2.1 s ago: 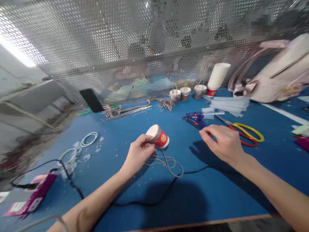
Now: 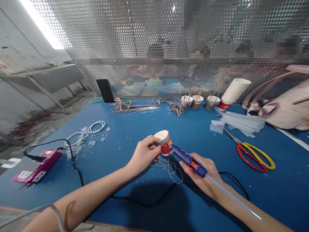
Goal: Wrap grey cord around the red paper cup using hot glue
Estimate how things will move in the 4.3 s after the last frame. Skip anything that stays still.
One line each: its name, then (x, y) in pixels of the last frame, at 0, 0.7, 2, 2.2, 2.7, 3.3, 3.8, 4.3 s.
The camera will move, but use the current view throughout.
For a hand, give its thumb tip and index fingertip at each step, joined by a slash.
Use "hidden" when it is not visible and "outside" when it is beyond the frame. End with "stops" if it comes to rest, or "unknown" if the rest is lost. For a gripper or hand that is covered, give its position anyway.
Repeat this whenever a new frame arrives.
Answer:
blue hot glue gun: (190, 161) (192, 160) (196, 157) (196, 157) (194, 159) (197, 153) (200, 155) (199, 138)
right hand: (182, 163)/(185, 164) (184, 161)/(190, 167) (186, 159)/(196, 168) (185, 159)/(196, 168) (184, 161)/(194, 169) (187, 155)/(196, 164) (189, 156)/(197, 165) (193, 138)/(194, 144)

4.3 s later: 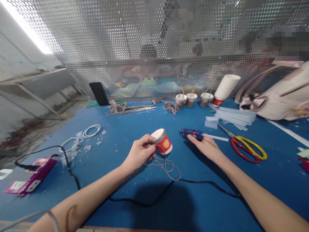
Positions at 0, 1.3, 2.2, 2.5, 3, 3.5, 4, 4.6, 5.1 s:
red paper cup: (162, 141) (163, 146) (169, 159) (169, 159) (169, 159) (169, 159) (169, 159) (172, 156) (172, 160)
grey cord: (166, 166) (167, 164) (172, 158) (171, 158) (172, 157) (172, 156) (172, 158) (171, 167) (173, 158)
left hand: (155, 148)/(157, 146) (159, 152)/(163, 152) (167, 159)/(166, 162) (166, 159)/(165, 162) (165, 159)/(166, 162) (169, 158)/(169, 161) (167, 153)/(170, 158) (168, 157)/(168, 160) (169, 161)/(165, 164)
right hand: (188, 135)/(190, 142) (171, 157)/(169, 157) (174, 156)/(174, 162) (174, 156)/(174, 161) (175, 154)/(175, 159) (175, 155)/(176, 159) (174, 156)/(175, 160) stops

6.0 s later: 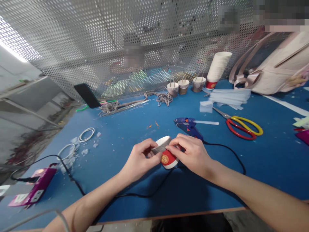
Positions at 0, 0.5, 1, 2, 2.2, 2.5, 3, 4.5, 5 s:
red paper cup: (167, 152) (159, 133) (156, 132) (154, 132) (154, 132) (154, 133) (155, 134) (160, 139) (160, 138)
blue hot glue gun: (189, 125) (189, 125) (189, 125) (179, 147) (178, 148) (179, 149) (180, 148) (189, 136) (182, 149)
grey cord: (166, 149) (160, 156) (161, 156) (161, 156) stops
left hand: (161, 153)/(158, 156) (152, 140)/(153, 139) (148, 140)/(152, 134) (152, 140)/(155, 140) (152, 140)/(155, 141) (152, 141)/(155, 141) (152, 141)/(154, 142) (153, 143)/(152, 143) (155, 143)/(155, 144)
right hand: (169, 144)/(172, 150) (181, 182)/(174, 168) (209, 124)/(198, 120) (176, 150)/(177, 149) (175, 152)/(176, 150) (176, 152)/(178, 152) (177, 152)/(179, 152) (183, 141)/(189, 147) (176, 152)/(182, 155)

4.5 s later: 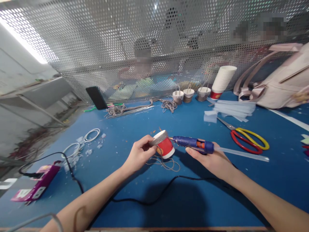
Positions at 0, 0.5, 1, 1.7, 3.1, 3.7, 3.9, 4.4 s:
red paper cup: (164, 144) (164, 144) (165, 144) (165, 145) (161, 137) (154, 136) (158, 142) (160, 146)
blue hot glue gun: (194, 144) (187, 156) (194, 145) (196, 143) (197, 135) stops
left hand: (157, 148)/(157, 148) (159, 148)/(159, 149) (158, 148)/(158, 149) (157, 148)/(156, 148) (155, 146)/(157, 146) (151, 145)/(154, 146) (153, 147)/(156, 149) (155, 149)/(156, 152)
right hand: (187, 149)/(193, 156) (180, 160)/(186, 163) (187, 148)/(195, 156) (191, 152)/(185, 152) (235, 135)/(225, 125) (160, 150)/(161, 153) (163, 144)/(162, 149) (166, 144)/(166, 147)

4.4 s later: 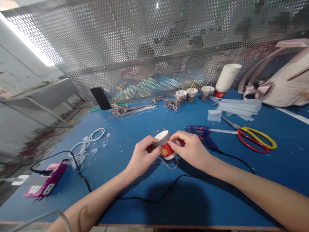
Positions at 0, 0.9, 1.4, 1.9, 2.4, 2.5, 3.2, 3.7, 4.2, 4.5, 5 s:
red paper cup: (165, 144) (165, 146) (165, 147) (165, 147) (165, 147) (165, 147) (166, 145) (165, 139) (162, 140) (160, 137) (164, 127)
left hand: (159, 147)/(161, 150) (160, 147)/(159, 152) (159, 147)/(158, 152) (160, 147)/(158, 153) (160, 147)/(158, 153) (159, 147)/(157, 152) (159, 144)/(157, 155) (158, 148)/(165, 149) (160, 146)/(162, 147) (159, 141)/(159, 142) (163, 131)/(163, 132)
right hand: (171, 143)/(170, 145) (171, 144)/(171, 147) (172, 143)/(171, 146) (171, 142)/(172, 146) (171, 142)/(171, 144) (172, 142)/(172, 145) (171, 142)/(169, 136) (170, 145)/(168, 145) (172, 149)/(169, 143) (208, 154)/(206, 156) (194, 134)/(195, 138)

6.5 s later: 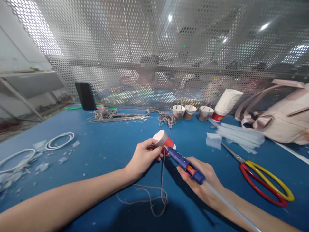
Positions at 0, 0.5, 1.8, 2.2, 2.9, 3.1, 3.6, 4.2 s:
red paper cup: (165, 142) (164, 144) (166, 145) (167, 146) stops
blue hot glue gun: (186, 166) (193, 163) (195, 164) (198, 160) (202, 157) (201, 160) (202, 157) (205, 156)
left hand: (164, 149)/(163, 150) (163, 151)/(162, 152) (163, 153)/(162, 154) (163, 153)/(162, 156) stops
right hand: (181, 167)/(182, 167) (184, 166)/(186, 169) (186, 166)/(193, 175) (188, 163)/(196, 173) (192, 161)/(201, 173) (191, 163)/(203, 175) (192, 162)/(201, 175) (193, 158)/(204, 174)

